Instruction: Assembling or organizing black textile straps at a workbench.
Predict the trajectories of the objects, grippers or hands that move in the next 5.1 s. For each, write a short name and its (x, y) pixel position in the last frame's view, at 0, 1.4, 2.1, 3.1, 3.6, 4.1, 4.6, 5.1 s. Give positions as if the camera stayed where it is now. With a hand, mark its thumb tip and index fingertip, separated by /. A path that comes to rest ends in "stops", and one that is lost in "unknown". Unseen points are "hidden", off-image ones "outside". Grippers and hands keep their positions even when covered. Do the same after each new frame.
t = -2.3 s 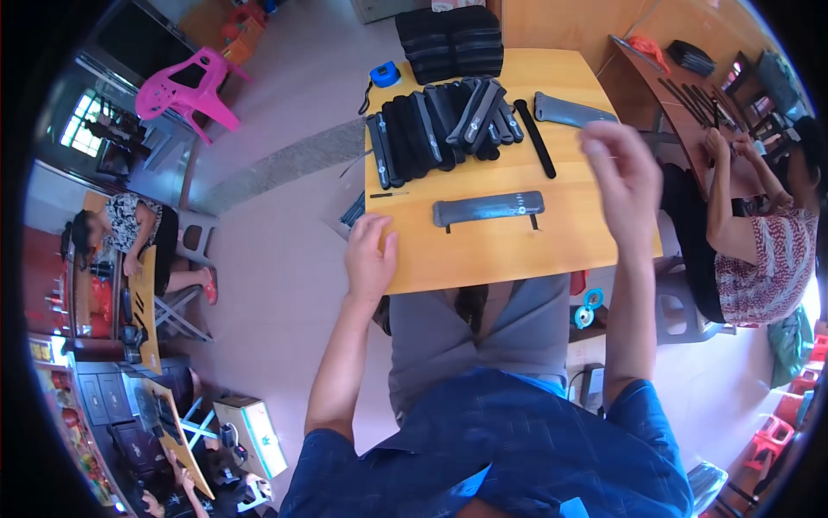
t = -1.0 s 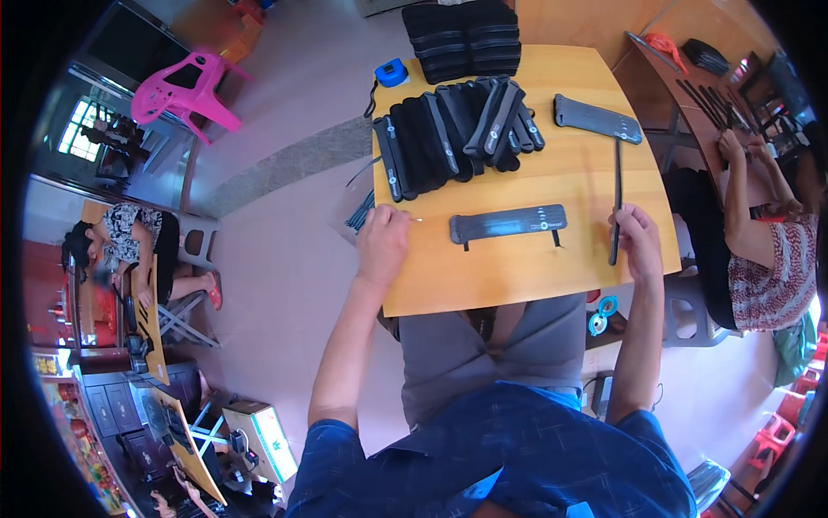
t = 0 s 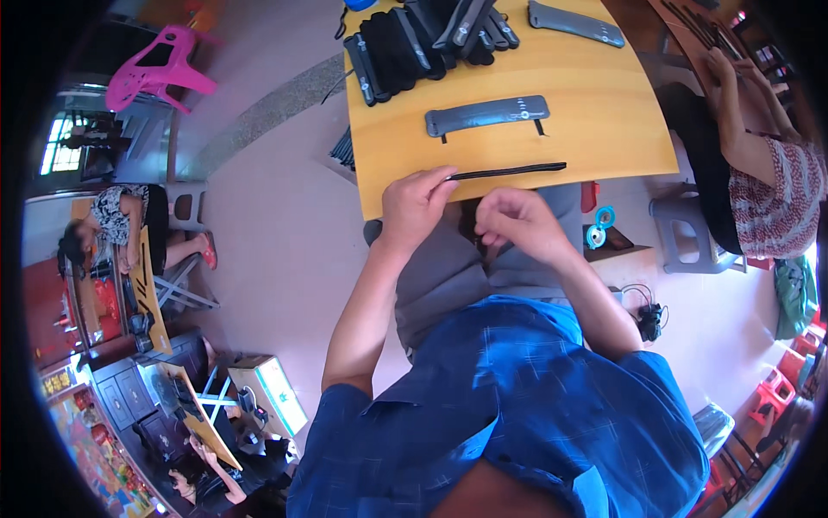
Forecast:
left hand: (452, 184)/(451, 169) (463, 182)/(461, 182) (451, 180)/(452, 171) (463, 178)/(464, 169) (440, 177)/(441, 166) (440, 175)/(440, 164) (431, 175)/(437, 165) (424, 177)/(432, 168)
right hand: (486, 203)/(483, 200) (486, 179)/(487, 173) (487, 175)/(489, 168) (485, 174)/(487, 169) (485, 174)/(487, 168) (461, 174)/(458, 164) stops

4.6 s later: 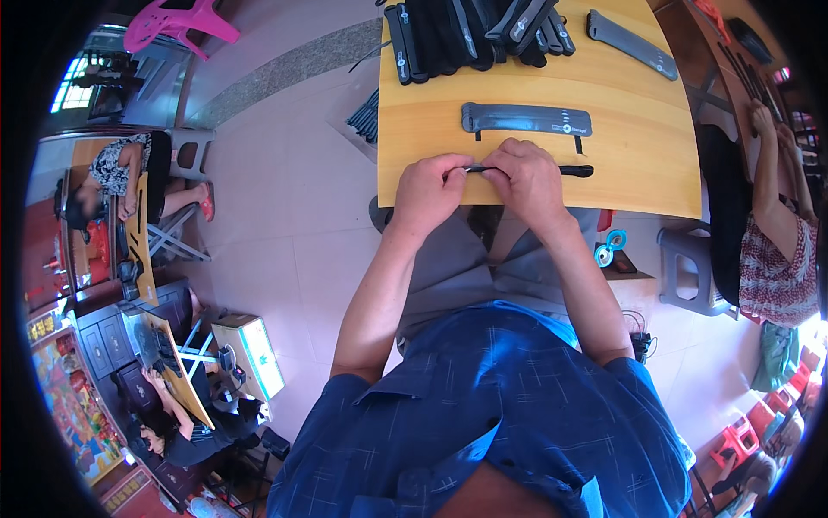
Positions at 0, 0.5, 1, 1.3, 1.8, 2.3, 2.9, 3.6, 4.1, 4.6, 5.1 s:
gray and black strap with logo: (525, 170) (526, 164) (525, 160) (524, 158) (533, 168) (582, 209) (573, 205) (572, 202) (576, 203) (439, 175) (424, 245)
left hand: (457, 170)/(465, 160) (450, 170)/(460, 162) (447, 168)/(457, 162) (448, 166)/(459, 160) (456, 164)/(467, 159) (499, 208)/(510, 200) (486, 221)/(499, 219) (497, 245)/(505, 222) (502, 234)/(501, 239) (476, 232)/(466, 233) (333, 191)/(332, 193)
right hand: (488, 173)/(490, 166) (488, 173)/(491, 166) (488, 174)/(492, 166) (487, 173)/(492, 167) (493, 169)/(496, 159) (523, 201)/(501, 213) (499, 232)/(492, 236) (505, 237)/(490, 245) (497, 244)/(491, 256) (483, 241)/(482, 250) (496, 254)/(507, 271)

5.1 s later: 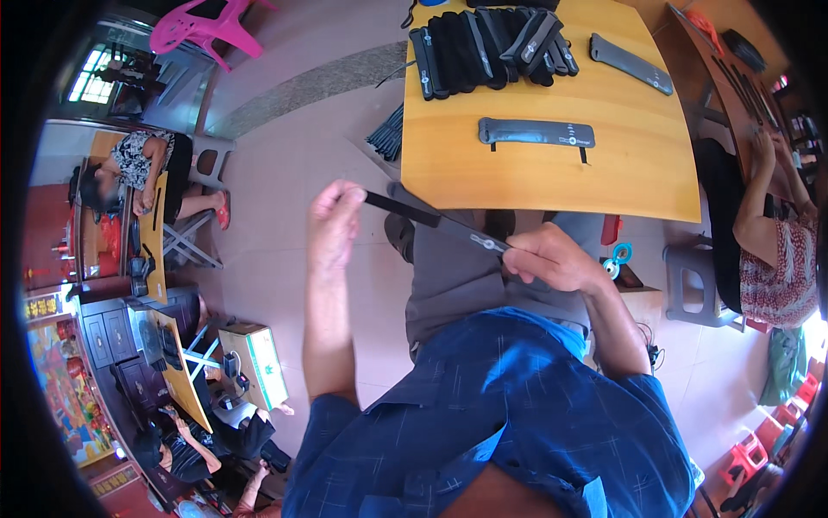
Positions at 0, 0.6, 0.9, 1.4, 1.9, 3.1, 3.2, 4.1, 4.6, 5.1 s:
gray and black strap with logo: (449, 224) (509, 179) (459, 191) (456, 201) (456, 201) (453, 205) (453, 205) (521, 201) (547, 175) (545, 176)
black hook-and-loop strap: (399, 208) (244, 244) (321, 182) (468, 170) (569, 238) (646, 102) stops
small black screwdriver: hidden hidden (255, 217) hidden hidden hidden hidden hidden hidden (464, 200)
left hand: (360, 190)/(358, 193) (232, 251)/(234, 256) (265, 213)/(269, 216) (397, 184)/(403, 191) (496, 223)/(500, 230) (461, 217)/(463, 195) (461, 217)/(462, 198) (522, 228)/(512, 213) (463, 208)/(471, 213) (463, 202)/(462, 207)
right hand: (509, 251)/(520, 269) (559, 228)/(558, 245) (502, 233)/(495, 252) (534, 228)/(515, 236) (551, 238)/(526, 229) (642, 112)/(636, 121) (640, 117)/(638, 125) (526, 207)/(521, 191) (535, 177)/(530, 161) (523, 182)/(515, 172)

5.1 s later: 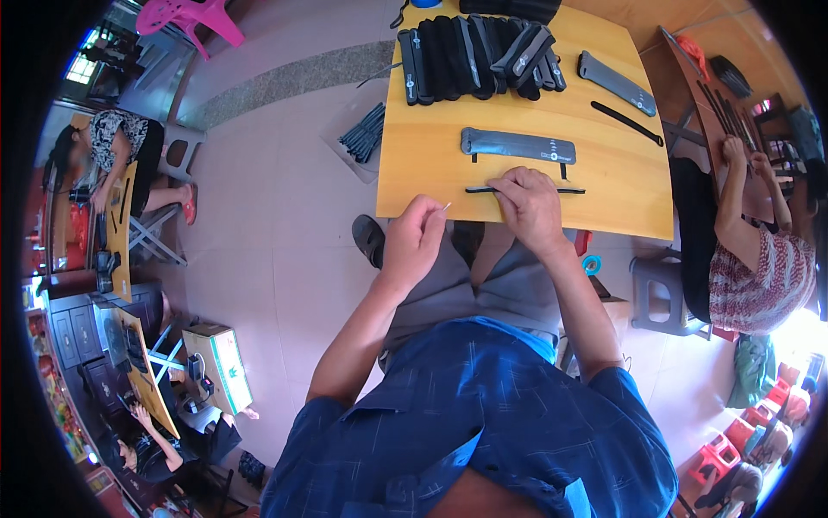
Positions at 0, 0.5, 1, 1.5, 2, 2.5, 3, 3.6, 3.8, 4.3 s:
gray and black strap with logo: (524, 189) (528, 196) (526, 196) (523, 195) (523, 191) (521, 190) (517, 189) (532, 194) (543, 196) (549, 213)
small black screwdriver: (442, 210) (469, 202) hidden hidden hidden hidden hidden hidden hidden hidden
left hand: (441, 212)/(440, 217) (473, 206)/(471, 201) (481, 204)/(479, 193) (478, 200)/(480, 188) (466, 195)/(468, 186) (459, 194)/(464, 185) (451, 193)/(460, 185) (458, 199)/(468, 195) (469, 207)/(480, 201) (477, 224)/(490, 216)
right hand: (501, 194)/(495, 184) (498, 203)/(497, 191) (500, 202)/(502, 193) (496, 200)/(500, 195) (495, 198)/(498, 193) (494, 197)/(497, 192) (492, 195)/(496, 192) (499, 205)/(505, 198) (495, 233)/(499, 227) (499, 222)/(486, 231)

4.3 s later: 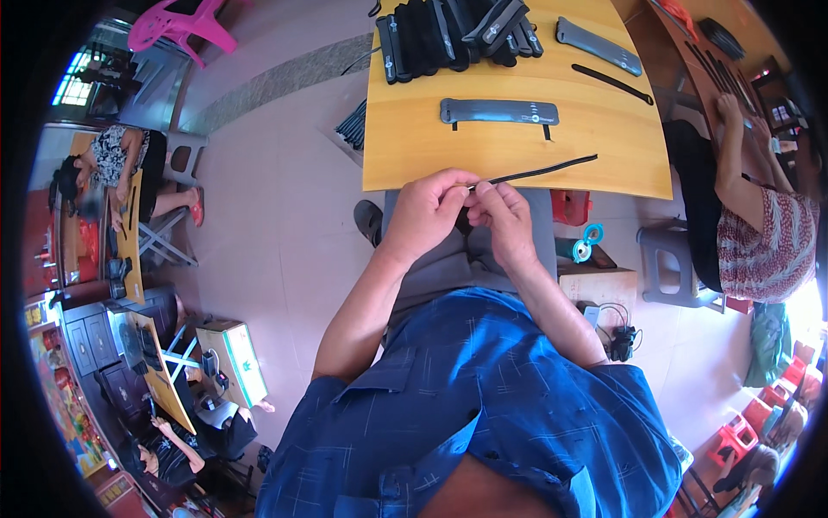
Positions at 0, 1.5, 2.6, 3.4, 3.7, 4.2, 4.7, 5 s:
gray and black strap with logo: (533, 172) (539, 172) (534, 165) (528, 161) (534, 159) (525, 136) (440, 135) (399, 237)
left hand: (460, 188)/(473, 179) (483, 194)/(495, 184) (475, 193)/(486, 194) (478, 200)/(487, 202) (482, 201)/(491, 204) (499, 224)/(510, 203) (419, 187)/(422, 193) (210, 193)/(222, 214)
right hand: (483, 185)/(472, 196) (504, 188)/(486, 195) (491, 196)/(480, 211) (487, 208)/(479, 210) (490, 211)/(481, 213) (507, 209)/(490, 220) (452, 227)/(460, 236) (471, 260)/(484, 258)

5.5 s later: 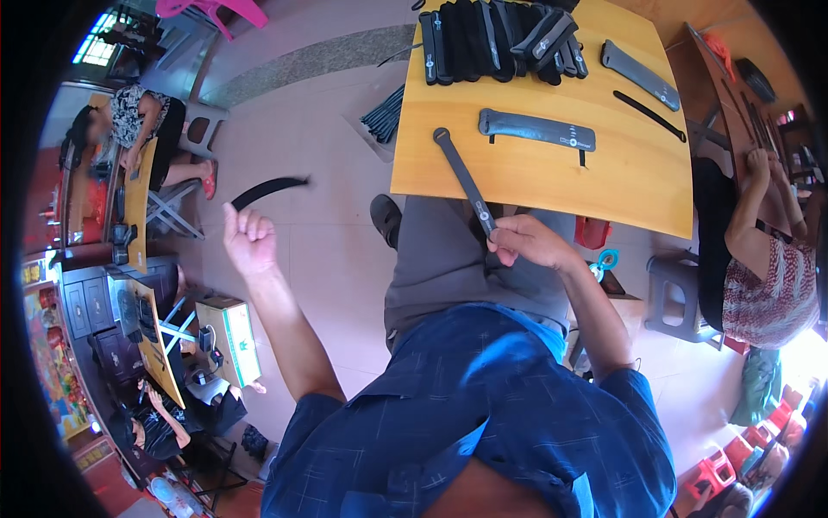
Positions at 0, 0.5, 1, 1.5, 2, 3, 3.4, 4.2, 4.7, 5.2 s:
gray and black strap with logo: (464, 179) (462, 179) (462, 179) (462, 179) (462, 179) (462, 179) (462, 179) (462, 179) (460, 183) (492, 195)
black hook-and-loop strap: (269, 186) (437, 221) (599, 210) (656, 137) stops
small black screwdriver: hidden hidden (486, 200) hidden hidden (447, 255) (461, 259) (452, 215) hidden hidden
left hand: (222, 206)/(234, 224) (351, 214)/(359, 227) (526, 219)/(523, 194) (469, 251)/(470, 241) (465, 250)/(466, 239) (466, 259)/(468, 247) (474, 262)/(477, 249) (458, 228)/(458, 195) (466, 208)/(478, 187) (507, 202)/(516, 190)
right hand: (493, 235)/(497, 253) (510, 237)/(516, 234) (586, 204)/(574, 199) (674, 152)/(676, 154) (619, 144)/(638, 128) (655, 116)/(670, 110) (791, 230)/(794, 172) (777, 354)/(783, 328) (605, 169)/(606, 153) (514, 206)/(516, 172)

